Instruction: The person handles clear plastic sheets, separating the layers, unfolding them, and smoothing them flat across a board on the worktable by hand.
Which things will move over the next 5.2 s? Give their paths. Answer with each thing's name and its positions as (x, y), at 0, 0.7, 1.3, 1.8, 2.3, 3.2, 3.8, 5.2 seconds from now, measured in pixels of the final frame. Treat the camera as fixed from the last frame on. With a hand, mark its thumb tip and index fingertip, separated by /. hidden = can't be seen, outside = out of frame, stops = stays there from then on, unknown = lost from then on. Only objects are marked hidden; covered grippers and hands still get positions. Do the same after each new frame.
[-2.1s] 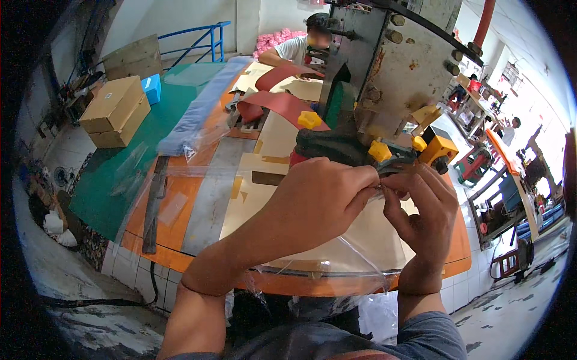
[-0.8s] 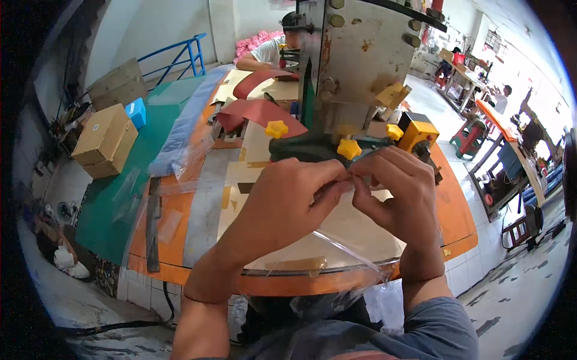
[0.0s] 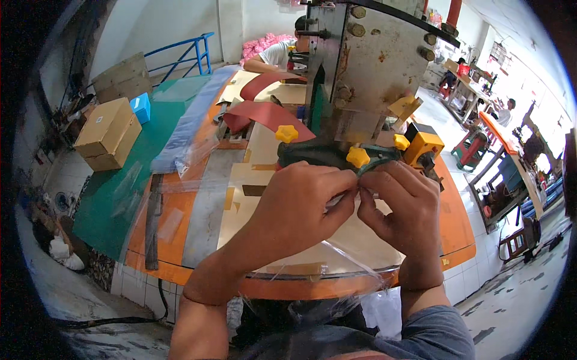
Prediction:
clear plastic sheet: (326, 258) (330, 262) (337, 257) (334, 226) (348, 197) (351, 192) (341, 212) (316, 250)
left hand: (352, 201)/(347, 192) (354, 205)/(355, 195) (346, 201)/(346, 192) (255, 119)/(264, 122) (173, 91)/(188, 88) (202, 89)/(212, 94) (235, 127)/(229, 132) (348, 198)/(333, 189)
right hand: (365, 193)/(370, 185) (374, 195)/(378, 184) (368, 198)/(374, 186) (387, 197)/(391, 189) (446, 168)/(442, 155) (449, 147)/(444, 147) (449, 145)/(446, 149) (373, 201)/(377, 195)

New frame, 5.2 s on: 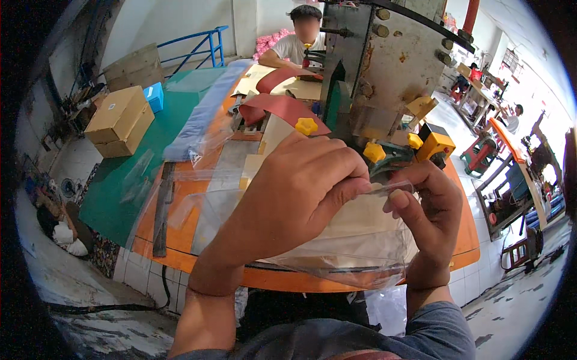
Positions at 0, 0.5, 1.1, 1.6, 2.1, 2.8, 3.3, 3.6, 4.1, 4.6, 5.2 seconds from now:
clear plastic sheet: (334, 238) (340, 245) (340, 243) (344, 244) (338, 235) (351, 195) (351, 212) (362, 246) (344, 282) (358, 279) (439, 298)
left hand: (367, 189)/(353, 179) (379, 203)/(369, 189) (370, 199)/(360, 189) (372, 198)/(356, 191) (354, 192)/(341, 184) (268, 122)/(259, 119) (241, 133)/(234, 136) (228, 201)/(219, 188) (253, 250)/(243, 245) (255, 271)/(256, 268) (361, 341)/(365, 334)
right hand: (389, 194)/(392, 188) (390, 194)/(392, 195) (386, 198)/(389, 195) (381, 208)/(389, 201) (406, 186)/(407, 190) (462, 137)/(453, 143) (460, 154)/(455, 159) (475, 177)/(465, 184) (449, 283)/(409, 239) (409, 291)/(417, 270) (485, 264)/(490, 265)

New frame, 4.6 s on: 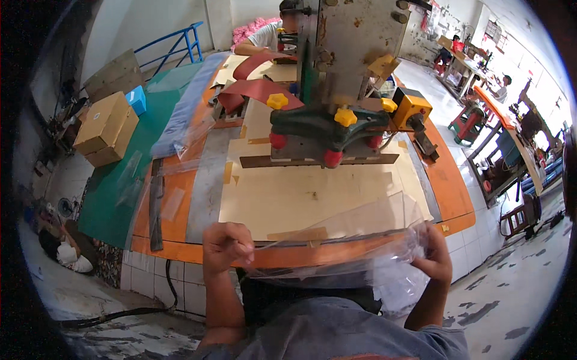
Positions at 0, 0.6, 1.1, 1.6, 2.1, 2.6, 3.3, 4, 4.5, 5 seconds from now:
clear plastic sheet: (347, 247) (436, 263) (419, 264) (367, 304) (389, 265) (342, 221) (329, 221) (328, 224) (329, 240) (314, 273)
left hand: (243, 247)/(245, 246) (362, 314)/(366, 306) (367, 279)/(371, 230) (317, 276)/(319, 238) (306, 261)/(299, 258) (268, 239)/(267, 236) (271, 223)/(276, 231) (248, 221)/(243, 204) (215, 253)/(238, 245) (323, 296)/(350, 254)
right hand: (404, 258)/(409, 235) (479, 224)/(484, 225) (466, 272)/(446, 273) (415, 337)/(408, 333) (438, 245)/(429, 241) (428, 205)/(409, 194) (416, 216)/(406, 197) (402, 218)/(406, 224) (411, 213)/(415, 221) (369, 237)/(373, 235)

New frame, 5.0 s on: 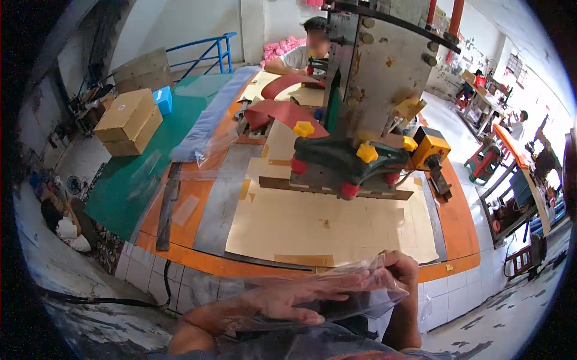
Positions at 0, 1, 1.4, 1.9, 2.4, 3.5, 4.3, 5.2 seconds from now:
clear plastic sheet: (316, 297) (346, 265) (340, 255) (349, 252) (354, 249) (354, 263) (352, 271) (350, 274)
left hand: (321, 319)/(353, 284) (252, 272)/(301, 242) (269, 250)/(269, 218) (324, 252)/(331, 239) (358, 277)/(372, 241) (369, 278)/(412, 257) (332, 260)/(329, 254) (308, 253)/(304, 250)
right hand: (374, 269)/(378, 268) (430, 243)/(428, 252) (429, 253)/(427, 259) (424, 269)/(429, 249) (415, 256)/(425, 257) (409, 256)/(408, 240) (395, 255)/(397, 248) (402, 262)/(406, 247)

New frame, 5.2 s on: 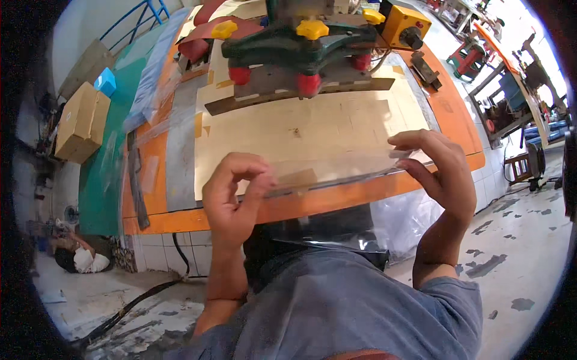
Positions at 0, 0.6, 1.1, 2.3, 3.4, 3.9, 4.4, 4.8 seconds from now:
clear plastic sheet: (332, 193) (318, 194) (308, 196) (316, 197) (308, 202) (288, 204) (278, 210) (282, 214)
left hand: (272, 177)/(266, 174) (224, 165)/(219, 162) (246, 173)/(240, 169) (238, 178)/(228, 171) (250, 169)/(244, 164) (186, 163)/(187, 159) (155, 181)/(154, 174) (155, 166)/(151, 161)
right hand: (398, 167)/(398, 145) (394, 174)/(397, 143) (388, 190)/(391, 156) (369, 204)/(357, 166) (360, 188)/(374, 166) (413, 239)/(414, 196) (397, 211)/(419, 177) (410, 173)/(420, 157)

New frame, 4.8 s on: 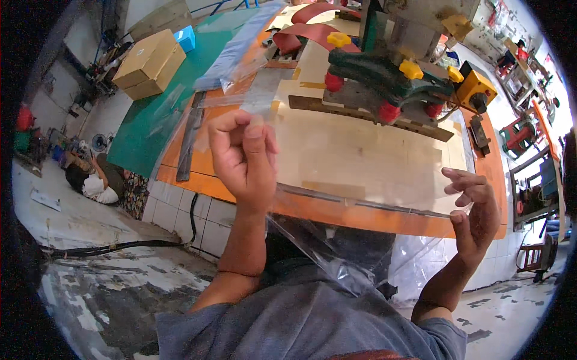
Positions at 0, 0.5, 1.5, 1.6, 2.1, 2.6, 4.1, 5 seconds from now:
clear plastic sheet: (352, 207) (355, 209) (367, 207) (367, 206) (368, 205) (370, 205) (370, 217) (371, 217)
left hand: (253, 123)/(246, 118) (274, 117)/(270, 104) (312, 132)/(319, 133) (312, 132)/(320, 132) (310, 130)/(317, 129) (305, 129)/(317, 133) (308, 131)/(325, 133) (314, 133)/(326, 141)
right hand: (452, 210)/(461, 202) (454, 182)/(459, 181) (464, 175)/(472, 170) (464, 175)/(472, 170) (469, 178)/(469, 175) (480, 182)/(468, 183) (478, 184)/(470, 187) (479, 190)/(471, 199)

